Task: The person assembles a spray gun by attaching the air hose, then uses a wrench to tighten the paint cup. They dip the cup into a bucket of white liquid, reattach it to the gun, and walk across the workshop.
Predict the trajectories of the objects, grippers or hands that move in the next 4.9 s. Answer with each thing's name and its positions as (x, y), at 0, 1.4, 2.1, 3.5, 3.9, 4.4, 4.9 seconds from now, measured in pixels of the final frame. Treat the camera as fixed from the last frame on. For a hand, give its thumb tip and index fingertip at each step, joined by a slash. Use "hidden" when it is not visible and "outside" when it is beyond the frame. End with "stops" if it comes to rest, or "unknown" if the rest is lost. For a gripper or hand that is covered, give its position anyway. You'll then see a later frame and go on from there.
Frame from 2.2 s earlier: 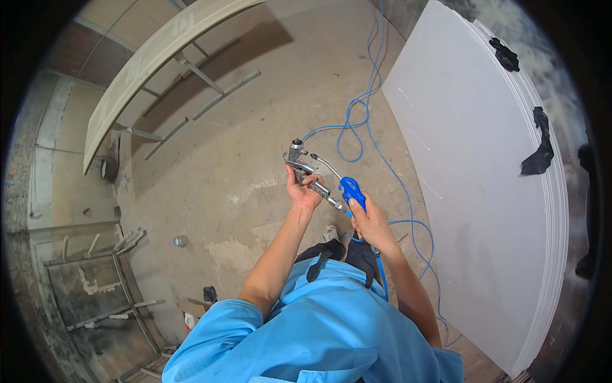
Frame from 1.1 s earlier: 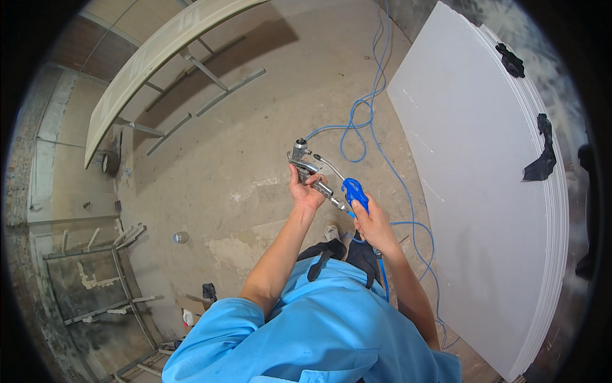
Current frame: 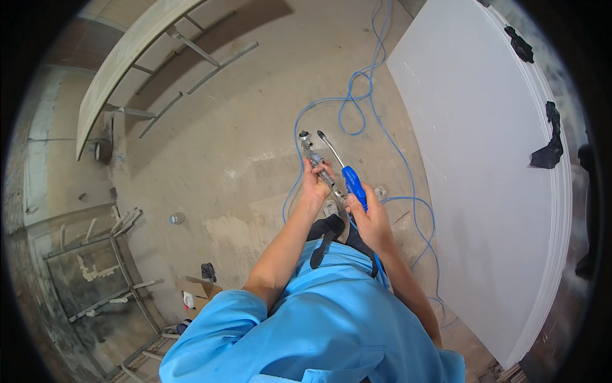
silver spray gun: (313, 157) (332, 182) (327, 181) (313, 191) (294, 169) (289, 156) (285, 156)
blue air blow gun: (352, 181) (316, 141) (317, 153) (309, 165) (333, 164) stops
left hand: (300, 157)/(319, 161) (328, 183)/(335, 183) (317, 184)/(328, 178) (301, 180)/(316, 188) (289, 161)/(295, 167) (291, 150)/(296, 157) (287, 149)/(291, 155)
right hand: (352, 196)/(353, 185) (315, 152)/(319, 157) (316, 165)/(318, 165) (306, 176)/(311, 174) (334, 174)/(338, 178) (335, 175)/(335, 176) (332, 177)/(335, 182)

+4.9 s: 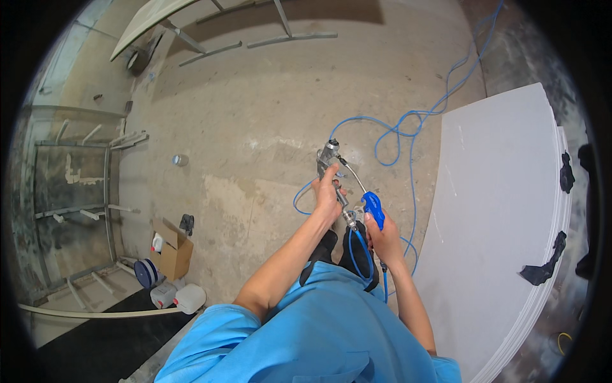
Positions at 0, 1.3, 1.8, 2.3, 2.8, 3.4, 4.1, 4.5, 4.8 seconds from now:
silver spray gun: (328, 169) (327, 168) (324, 168) (324, 172) (329, 183) (326, 201) stops
blue air blow gun: (372, 206) (365, 208) (359, 208) (358, 210) (365, 214) (366, 226) stops
left hand: (335, 164)/(333, 171) (332, 164)/(333, 172) (335, 169)/(327, 172) (334, 177)/(327, 177) (340, 188)/(331, 190) (335, 207)/(318, 211) stops
right hand: (367, 216)/(365, 219) (362, 216)/(362, 222) (359, 215)/(359, 219) (357, 217)/(357, 220) (362, 222)/(361, 230) (360, 234)/(361, 244) stops

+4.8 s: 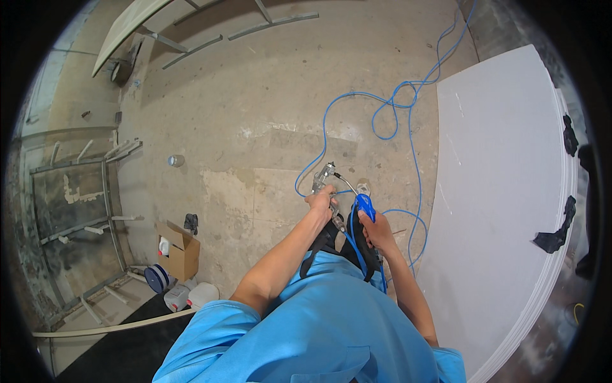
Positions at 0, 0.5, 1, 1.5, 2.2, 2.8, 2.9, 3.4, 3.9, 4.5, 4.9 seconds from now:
silver spray gun: (322, 181) (322, 179) (324, 179) (324, 178) (327, 174) (353, 146) (368, 131) (376, 89) (200, 88) (125, 87) (107, 79)
blue air blow gun: (364, 205) (362, 202) (363, 201) (365, 200) (368, 199) (460, 187) (519, 201) (580, 222) hidden hidden hidden
left hand: (333, 188)/(317, 193) (332, 183)/(317, 191) (333, 185)/(330, 187) (333, 184)/(319, 189) (335, 180)/(330, 180) (360, 145)/(358, 148) (370, 126)/(368, 131) (358, 76)/(376, 84) (187, 83)/(203, 83) (118, 91)/(123, 88) (102, 84)/(105, 81)
right hand: (360, 212)/(363, 224) (360, 210)/(360, 220) (361, 209)/(364, 221) (362, 209)/(365, 221) (363, 209)/(365, 222) (441, 195)/(442, 196) (500, 211)/(500, 218) (548, 144)/(549, 142) (240, 84)/(243, 87) (111, 79)/(109, 78) (97, 72)/(97, 71)

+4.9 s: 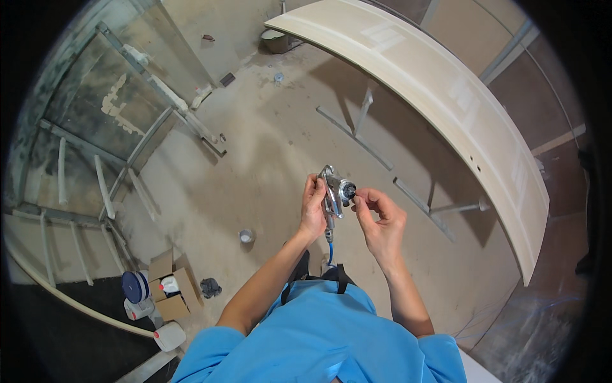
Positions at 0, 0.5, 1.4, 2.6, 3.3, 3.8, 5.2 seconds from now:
silver spray gun: (334, 192) (258, 78) (240, 29) (251, 26) (284, 41) (283, 48) (274, 51)
left hand: (318, 179)/(325, 182) (249, 71)/(251, 76) (234, 26)/(236, 29) (249, 24)/(250, 26) (276, 33)/(276, 36) (284, 44)/(285, 48) (275, 49)/(276, 52)
right hand: (357, 200)/(359, 193) (277, 67)/(278, 65) (246, 13)/(246, 12) (261, 16)/(262, 17) (279, 42)/(286, 42) (286, 45)/(288, 48) (286, 85)/(287, 87)

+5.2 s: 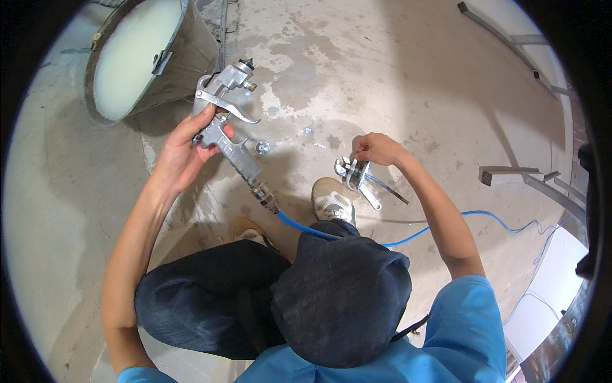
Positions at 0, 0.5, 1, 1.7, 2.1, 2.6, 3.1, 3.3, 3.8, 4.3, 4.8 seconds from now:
silver spray gun: (221, 117) (225, 122) (236, 125) (242, 116) (242, 115) (254, 127) (251, 138) (254, 149) (264, 171) (274, 168) (278, 168)
metal paint cup lid with siphon tube: (360, 173) (360, 173) (360, 165) (330, 105) (325, 94) (302, 90) (297, 104) (295, 121) (299, 154) (302, 152) (308, 142)
left hand: (206, 106)/(227, 112) (213, 112)/(231, 118) (227, 113)/(243, 118) (233, 105)/(255, 105) (233, 105)/(253, 103) (249, 123)/(261, 107) (242, 107)/(265, 117) (255, 119)/(270, 122) (273, 153)/(273, 158) (283, 149)/(286, 151) (292, 148)/(296, 149)
right hand: (357, 159)/(356, 155) (367, 148)/(372, 148) (360, 174)/(370, 177) (343, 124)/(351, 130) (335, 111)/(344, 120) (311, 107)/(321, 114) (306, 122)/(316, 127) (304, 134)/(311, 139) (307, 167)/(315, 173) (297, 151)/(301, 140) (307, 149)/(310, 137)

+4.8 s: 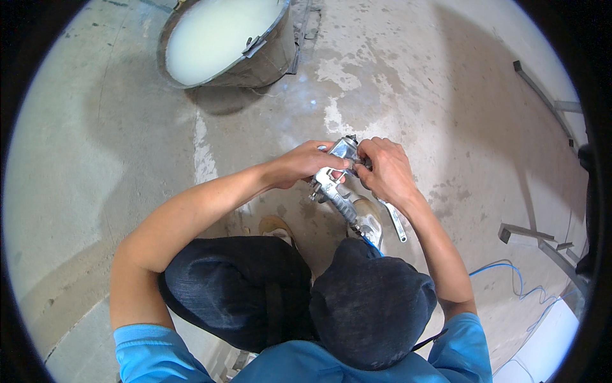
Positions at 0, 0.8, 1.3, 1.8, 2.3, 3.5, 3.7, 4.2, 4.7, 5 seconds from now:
metal paint cup lid with siphon tube: (364, 163) (370, 173) (373, 175) (375, 176) (371, 177) (370, 173) (369, 173) (370, 169) (371, 169) (373, 164)
left hand: (349, 164)/(350, 165) (350, 151)/(352, 158) (352, 153)/(356, 160) (356, 157)/(358, 162) (355, 158)/(357, 162) (353, 154)/(356, 158) (353, 152)/(356, 155) stops
right hand: (360, 168)/(365, 159) (362, 162)/(371, 159) (361, 164)/(366, 164) (363, 168)/(374, 164) (361, 164)/(368, 163) (358, 158)/(364, 155) (359, 162)/(368, 157) (360, 157)/(369, 152) (363, 159)/(366, 150) (368, 150)/(372, 144)

